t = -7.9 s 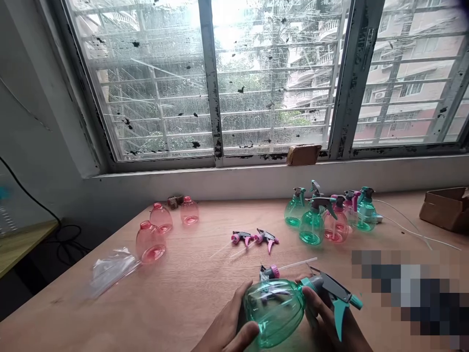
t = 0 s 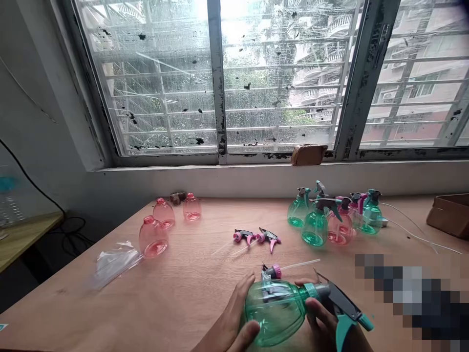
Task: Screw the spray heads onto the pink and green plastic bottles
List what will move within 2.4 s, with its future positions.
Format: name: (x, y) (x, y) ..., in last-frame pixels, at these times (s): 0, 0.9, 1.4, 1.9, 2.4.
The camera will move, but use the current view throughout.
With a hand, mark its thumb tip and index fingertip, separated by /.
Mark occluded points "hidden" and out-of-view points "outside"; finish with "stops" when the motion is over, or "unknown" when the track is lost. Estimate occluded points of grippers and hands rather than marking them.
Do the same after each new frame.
green spray bottle with grey and teal head: (284, 311) (281, 302) (284, 305) stops
left hand: (255, 329)/(252, 277) (264, 340)/(248, 271) (264, 344)/(253, 276) (267, 351)/(251, 277) (258, 320)/(257, 285)

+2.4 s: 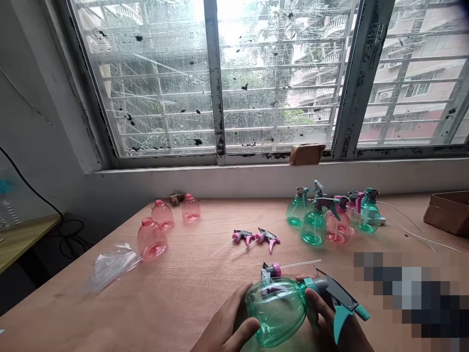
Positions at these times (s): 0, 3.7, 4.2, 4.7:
left hand: (257, 322)/(256, 286) outside/(249, 278) outside/(253, 281) outside/(248, 279)
right hand: (302, 294)/(300, 288) (311, 294)/(311, 316) unknown

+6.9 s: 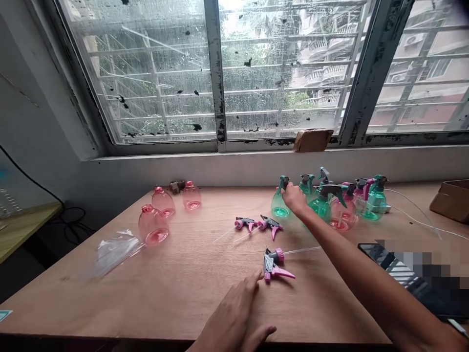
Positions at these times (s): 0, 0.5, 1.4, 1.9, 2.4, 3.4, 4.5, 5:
pink plastic bottle: (153, 226) (153, 226) (242, 273) (265, 276) (268, 278) (259, 278) (271, 285) (278, 290)
pink and grey spray head: (273, 266) (273, 266) hidden hidden (426, 297) (375, 277) (338, 278) (343, 279)
left hand: (268, 332)/(263, 273) (180, 224)/(165, 213) (243, 295)/(238, 248) (259, 307)/(256, 259) (273, 327)/(257, 259) (252, 297)/(254, 260) (271, 312)/(249, 253) (257, 291)/(255, 261)
right hand: (280, 194)/(284, 189) (280, 213)/(282, 211) unknown

